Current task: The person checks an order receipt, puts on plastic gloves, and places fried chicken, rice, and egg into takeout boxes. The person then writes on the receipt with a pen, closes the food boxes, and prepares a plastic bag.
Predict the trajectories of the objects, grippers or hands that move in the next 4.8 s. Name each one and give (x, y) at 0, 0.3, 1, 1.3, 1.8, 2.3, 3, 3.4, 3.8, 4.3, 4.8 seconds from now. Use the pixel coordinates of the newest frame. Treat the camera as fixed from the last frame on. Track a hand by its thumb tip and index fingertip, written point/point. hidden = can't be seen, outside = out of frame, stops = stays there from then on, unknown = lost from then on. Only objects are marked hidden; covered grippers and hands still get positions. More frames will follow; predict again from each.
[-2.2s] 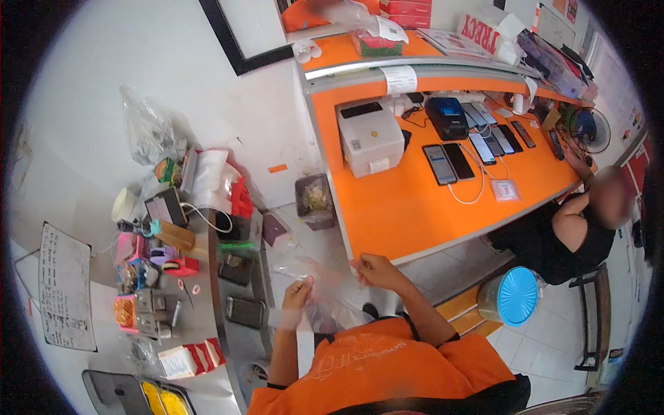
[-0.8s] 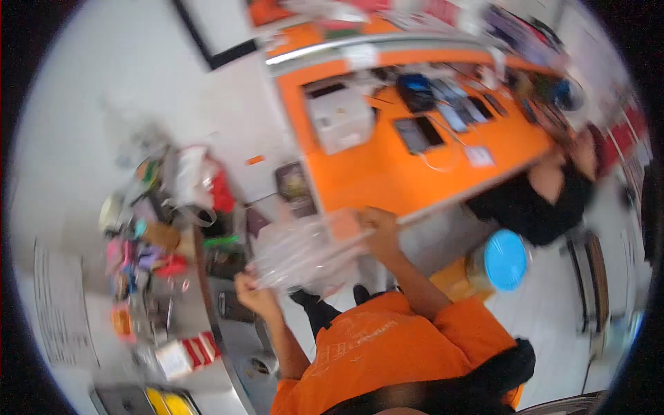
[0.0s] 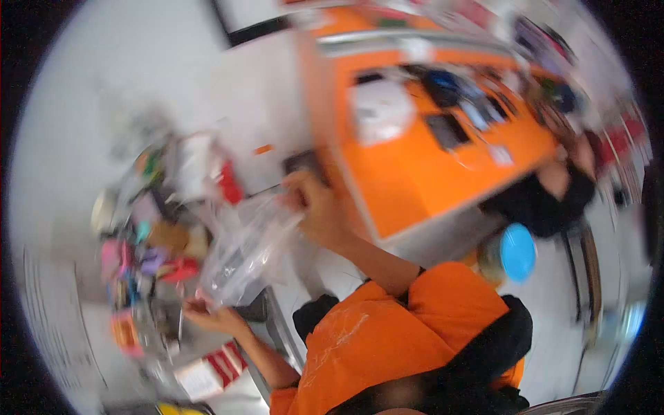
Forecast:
large clear plastic bag: (247, 247) (163, 292) (111, 266) (117, 249) (159, 287) (170, 307) (166, 294) (166, 305) (163, 278) (155, 252) (172, 260)
amber drink bottle with teal lid: (171, 238) (171, 238) (171, 238) (171, 238) (171, 238) (171, 238) (176, 238) (149, 259) (156, 248) (180, 210) (307, 198)
left hand: (209, 293)/(200, 296) (167, 315)/(168, 305) (104, 313)/(108, 322) (120, 273)/(107, 269) (158, 305)/(156, 316) (165, 317)/(169, 326) (158, 303)/(164, 309) (171, 304)/(150, 313) (158, 258)/(146, 251) (174, 237)/(162, 221) (198, 238)/(192, 221)
right hand: (280, 203)/(284, 194) (175, 260)/(176, 261) (122, 195)/(128, 193) (118, 228)/(107, 225) (126, 286)/(126, 287) (102, 239)/(94, 227) (175, 245)/(163, 223) (151, 263)/(137, 245) (159, 253)/(147, 227) (168, 219)/(164, 190) (278, 208)/(308, 186)

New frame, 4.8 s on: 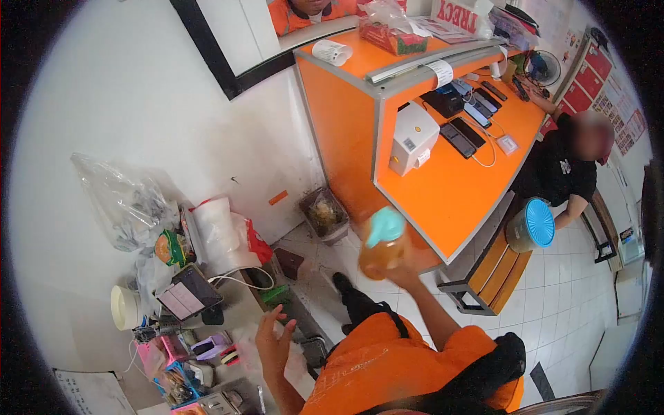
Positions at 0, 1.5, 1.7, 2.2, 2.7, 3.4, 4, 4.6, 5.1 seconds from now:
large clear plastic bag: (275, 358) (355, 313) (315, 356) (274, 396) (251, 396) (256, 399) (249, 400) (256, 399) (249, 407)
small clear plastic pouch: (196, 376) (196, 376) (196, 376) (196, 376) (197, 382) (175, 400) (218, 398) (185, 383) (191, 400)
left hand: (295, 324)/(281, 309) (346, 319)/(344, 321) (293, 385)/(291, 379) (268, 413)/outside outside outside outside outside (225, 410)/(227, 405)
right hand: (372, 265)/(392, 234) (351, 288)/(347, 290) (338, 350)/(336, 347) (195, 379)/(195, 380) (187, 382)/(187, 381) (175, 391)/(171, 394) (210, 403)/(212, 405) (174, 381)/(172, 379) (210, 405)/(203, 397)

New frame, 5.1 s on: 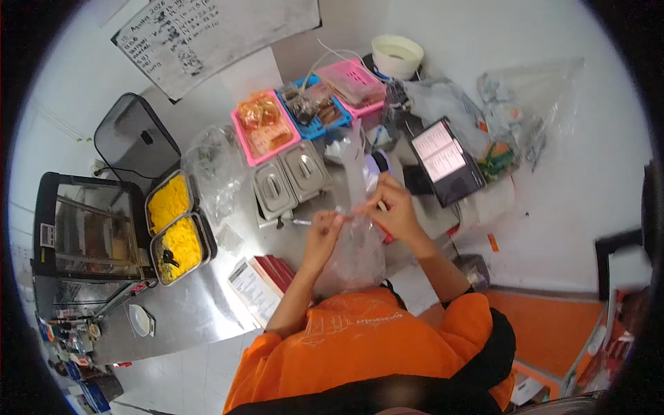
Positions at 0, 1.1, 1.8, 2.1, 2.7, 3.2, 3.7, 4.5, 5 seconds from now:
large clear plastic bag: (353, 257) (331, 260) (330, 272) (273, 322) (207, 306) (206, 317) (231, 316) (229, 315) (217, 313)
small clear plastic pouch: (354, 171) (308, 237) (317, 262) hidden hidden hidden hidden hidden hidden
left hand: (343, 220)/(346, 221) (321, 258)/(316, 256) (329, 272)/(324, 248) (219, 312)/(209, 291) (177, 316)/(169, 311) (203, 324)/(187, 320) (216, 329)/(210, 309) (233, 350)/(218, 325) (194, 291)/(195, 286)
right hand: (360, 211)/(375, 205) (326, 137)/(333, 132) (338, 276)/(329, 267) (313, 339)/(297, 325) outside (195, 325)/(192, 320) (247, 304)/(245, 297) (241, 318)/(233, 293) (222, 315)/(213, 304)

